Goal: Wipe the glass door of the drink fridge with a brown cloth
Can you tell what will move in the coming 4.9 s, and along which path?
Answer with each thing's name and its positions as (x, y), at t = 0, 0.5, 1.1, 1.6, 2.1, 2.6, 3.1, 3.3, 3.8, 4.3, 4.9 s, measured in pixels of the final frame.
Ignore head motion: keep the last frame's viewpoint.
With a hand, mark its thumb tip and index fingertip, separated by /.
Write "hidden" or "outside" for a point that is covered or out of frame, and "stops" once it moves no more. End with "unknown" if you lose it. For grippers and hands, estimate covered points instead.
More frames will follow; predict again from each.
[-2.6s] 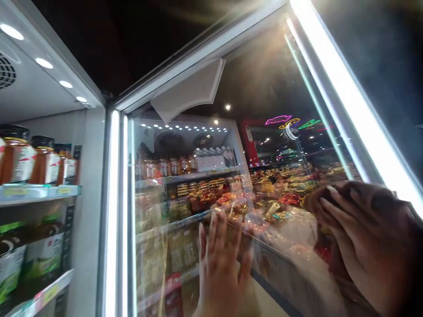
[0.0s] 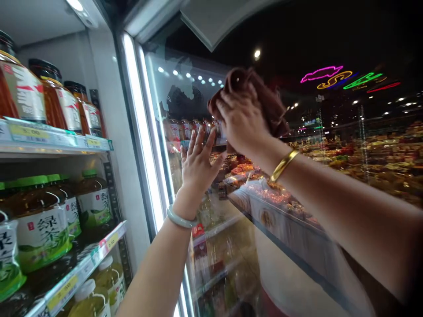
brown cloth: (250, 101) (240, 111) (226, 162) (244, 216) (273, 249) (324, 257) outside outside outside outside outside
left hand: (226, 156)/(215, 131) (202, 161)/(186, 140) (203, 194)/(194, 173) (211, 224)/(202, 201) (235, 249)/(229, 223) (263, 244)/(263, 218) (342, 280)/(353, 248) (355, 294)/(370, 263) outside/(389, 300) outside/(356, 311) outside
right hand: (224, 120)/(216, 104) (213, 124)/(206, 109) (204, 177)/(194, 160) (225, 230)/(210, 210) (253, 263)/(239, 242) (312, 282)/(292, 256) outside/(386, 303) outside outside outside outside

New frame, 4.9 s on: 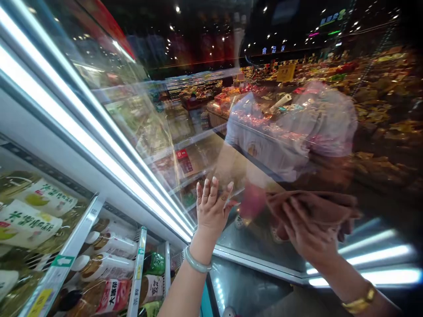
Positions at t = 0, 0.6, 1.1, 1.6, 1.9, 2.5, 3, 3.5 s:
brown cloth: (314, 214) (258, 205) (216, 207) (184, 199) (174, 190) (176, 192) (205, 205) (234, 224)
left hand: (233, 198)/(231, 185) (209, 197)/(205, 183) (191, 198)/(179, 188) (173, 199)/(162, 189) (169, 200)/(157, 190) (173, 199)/(158, 190) (191, 207)/(180, 196) (207, 215)/(197, 207)
right hand: (281, 214)/(282, 201) (235, 210)/(231, 200) (209, 215)/(196, 208) (181, 212)/(167, 204) (168, 200)/(156, 187) (170, 204)/(157, 194) (197, 214)/(186, 205) (225, 231)/(216, 226)

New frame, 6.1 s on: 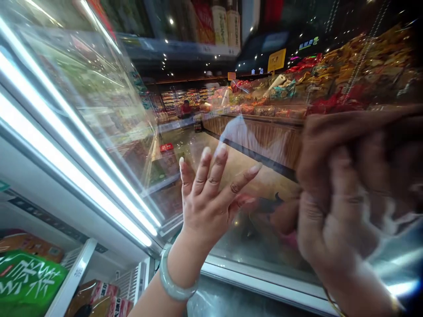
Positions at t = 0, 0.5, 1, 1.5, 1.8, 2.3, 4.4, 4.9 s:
brown cloth: hidden (272, 204) (213, 215) (188, 221) (232, 221) (325, 261) hidden outside
left hand: (249, 196)/(252, 165) (214, 208)/(211, 189) (178, 207)/(171, 192) (167, 210)/(161, 195) (206, 217)/(201, 205) (273, 247)/(280, 234) (316, 251)/(325, 229) (389, 225)/(399, 191)

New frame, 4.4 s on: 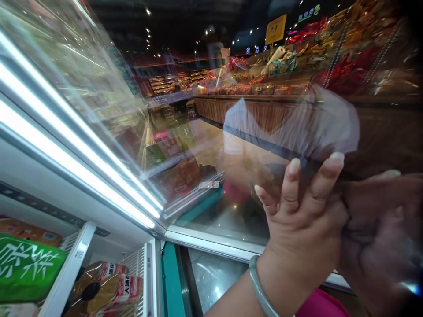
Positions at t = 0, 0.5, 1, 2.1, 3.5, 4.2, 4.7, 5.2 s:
left hand: (332, 210)/(343, 186) outside unknown

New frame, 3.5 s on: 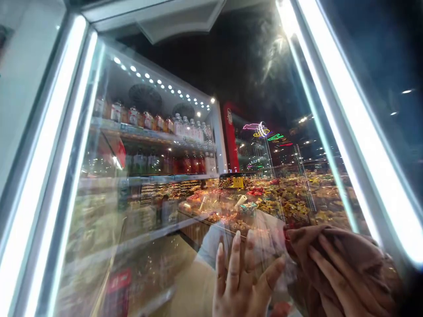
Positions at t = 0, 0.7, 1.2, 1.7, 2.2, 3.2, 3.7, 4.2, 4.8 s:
brown cloth: hidden (319, 161) (310, 158) (278, 123) (262, 74) (275, 52) (231, 54) (199, 49) (162, 66)
left hand: (294, 300)/(281, 256) (273, 187)/(277, 158) (262, 172)/(257, 143) (243, 136)/(240, 111) (232, 100)/(231, 77) (224, 74)/(228, 59) (207, 67)/(206, 54) (185, 79)/(187, 66) (151, 98)/(155, 88)

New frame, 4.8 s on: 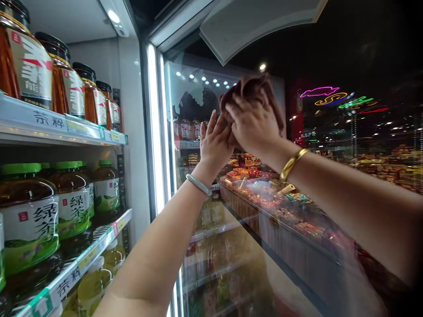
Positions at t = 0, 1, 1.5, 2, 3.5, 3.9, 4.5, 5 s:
brown cloth: (252, 104) (231, 125) (213, 182) (221, 213) outside outside outside outside
left hand: (233, 135)/(235, 119) (200, 155)/(196, 138) (193, 190)/(188, 174) unknown
right hand: (235, 118)/(228, 102) (217, 142)/(207, 127) (202, 197)/(190, 184) (211, 232)/(199, 216) outside outside outside outside

